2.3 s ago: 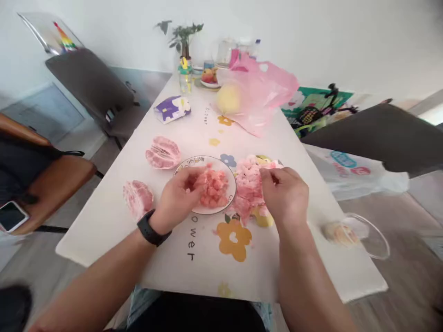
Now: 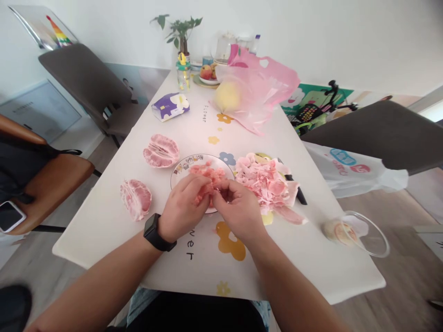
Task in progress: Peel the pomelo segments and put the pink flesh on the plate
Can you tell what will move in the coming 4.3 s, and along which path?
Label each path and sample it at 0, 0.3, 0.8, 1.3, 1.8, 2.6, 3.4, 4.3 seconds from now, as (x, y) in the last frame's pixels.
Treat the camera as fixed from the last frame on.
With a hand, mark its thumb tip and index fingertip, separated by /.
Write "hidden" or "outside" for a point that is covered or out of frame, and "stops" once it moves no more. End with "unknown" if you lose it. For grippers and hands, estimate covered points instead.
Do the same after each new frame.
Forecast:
left hand: (206, 190)/(212, 187) (206, 190)/(214, 188) (207, 194)/(211, 187) (206, 189)/(213, 187) (210, 191)/(215, 191) (211, 192)/(211, 186) (214, 186)/(209, 185) (213, 183)/(211, 186)
right hand: (212, 192)/(211, 194) (213, 194)/(218, 199) (217, 192)/(219, 195) (213, 191)/(213, 195) (216, 196)/(221, 200) (210, 188)/(208, 188) stops

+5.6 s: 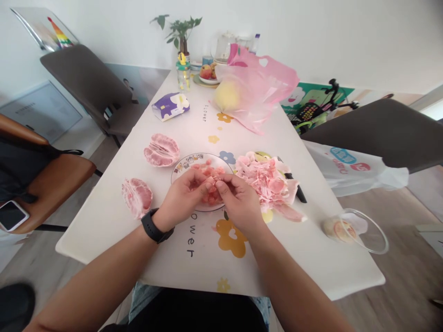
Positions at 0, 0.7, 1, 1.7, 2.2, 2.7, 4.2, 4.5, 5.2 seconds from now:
small piece of pink pomelo flesh: (210, 184) (211, 183) (209, 183) (206, 185) (206, 184) (189, 176) (207, 189) stops
left hand: (215, 180)/(207, 186) (211, 180)/(210, 182) (211, 179)/(208, 182) (208, 184)/(209, 182) (205, 181)/(203, 180) (195, 172)/(191, 170) (210, 191)/(211, 184) (210, 191)/(212, 183) (214, 188)/(210, 182)
right hand: (217, 181)/(213, 182) (214, 184)/(209, 180) (213, 184)/(208, 182) (212, 186)/(210, 191) (208, 185)/(207, 188) (211, 185)/(211, 184) (213, 193)/(215, 197) (215, 196)/(218, 201) (216, 194)/(222, 200)

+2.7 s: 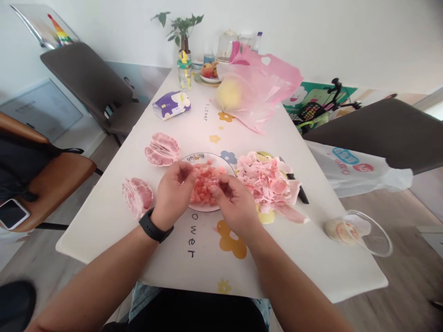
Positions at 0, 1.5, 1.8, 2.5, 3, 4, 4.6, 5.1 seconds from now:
small piece of pink pomelo flesh: (190, 176) (208, 189) (210, 190) (210, 190) (210, 188) (211, 186) (209, 188) (200, 183)
left hand: (196, 172)/(192, 170) (211, 191)/(212, 184) (211, 192)/(213, 184) (215, 188)/(211, 182) (214, 186)/(210, 181) (213, 184)/(211, 183) (211, 186)/(212, 186) (202, 180)/(207, 180)
right hand: (212, 185)/(212, 184) (214, 193)/(216, 198) (216, 196)/(219, 201) (217, 195)/(223, 200) (215, 190)/(218, 197) (215, 188)/(212, 189) (214, 188)/(218, 193) (220, 185)/(224, 188)

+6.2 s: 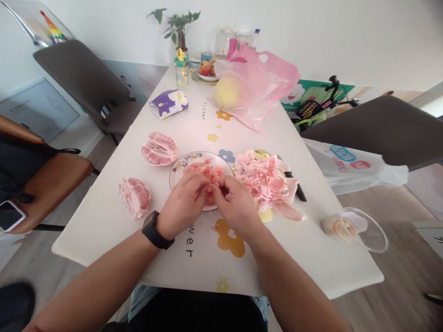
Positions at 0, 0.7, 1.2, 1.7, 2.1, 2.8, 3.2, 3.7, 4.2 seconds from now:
small piece of pink pomelo flesh: (209, 188) (197, 182) hidden hidden hidden hidden hidden hidden hidden
peeled pomelo wedge: (134, 196) (134, 196) (134, 196) (134, 196) (136, 199) (194, 264) (215, 254) (227, 241) (233, 214)
left hand: (205, 185)/(211, 187) (197, 180)/(204, 181) (197, 178)/(202, 179) (129, 163)/(131, 161) (143, 197)/(133, 193) unknown
right hand: (214, 187)/(217, 196) (223, 177)/(223, 182) (278, 166)/(267, 167) (283, 166)/(280, 173) (273, 170)/(273, 184) (206, 240)/(202, 239) (224, 231)/(224, 239) (251, 191)/(250, 197) (283, 187)/(276, 178)

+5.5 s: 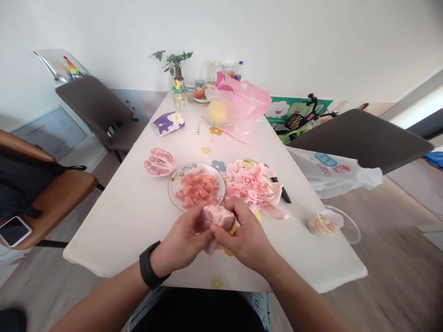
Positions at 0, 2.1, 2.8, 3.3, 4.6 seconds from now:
peeled pomelo wedge: (217, 220) (154, 198) (147, 192) (145, 197) (145, 197)
single pink pomelo segment: hidden (228, 209) (225, 194) (216, 188) (203, 185)
left hand: (221, 229)/(217, 209) (150, 181)/(153, 186) (160, 181)/(159, 175) (220, 185)/(222, 182) (203, 180)/(208, 183)
right hand: (215, 225)/(224, 217) (229, 182)/(231, 216) (214, 178)/(214, 187) (228, 170)/(223, 175) (263, 179)/(267, 189)

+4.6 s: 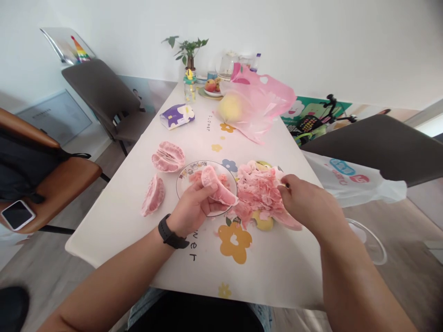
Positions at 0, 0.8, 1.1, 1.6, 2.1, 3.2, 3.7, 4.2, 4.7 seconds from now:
single pink pomelo segment: (218, 187) (219, 188) (219, 187) (217, 187) (221, 190) (226, 211) (227, 207) (227, 203) (226, 202)
left hand: (219, 183)/(223, 186) (224, 186)/(223, 184) (222, 183)/(221, 180) (218, 185)/(221, 184) (224, 189)/(225, 185) (227, 211)/(242, 199) (230, 206)/(239, 194) (233, 208)/(235, 187) (232, 204)/(237, 192)
right hand: (280, 184)/(283, 195) (238, 200)/(238, 208) (231, 212)/(229, 222) (266, 196)/(267, 204) (243, 201)/(235, 202) (268, 176)/(272, 190) (253, 200)/(246, 204) (236, 206)/(237, 216) (230, 202)/(234, 212)

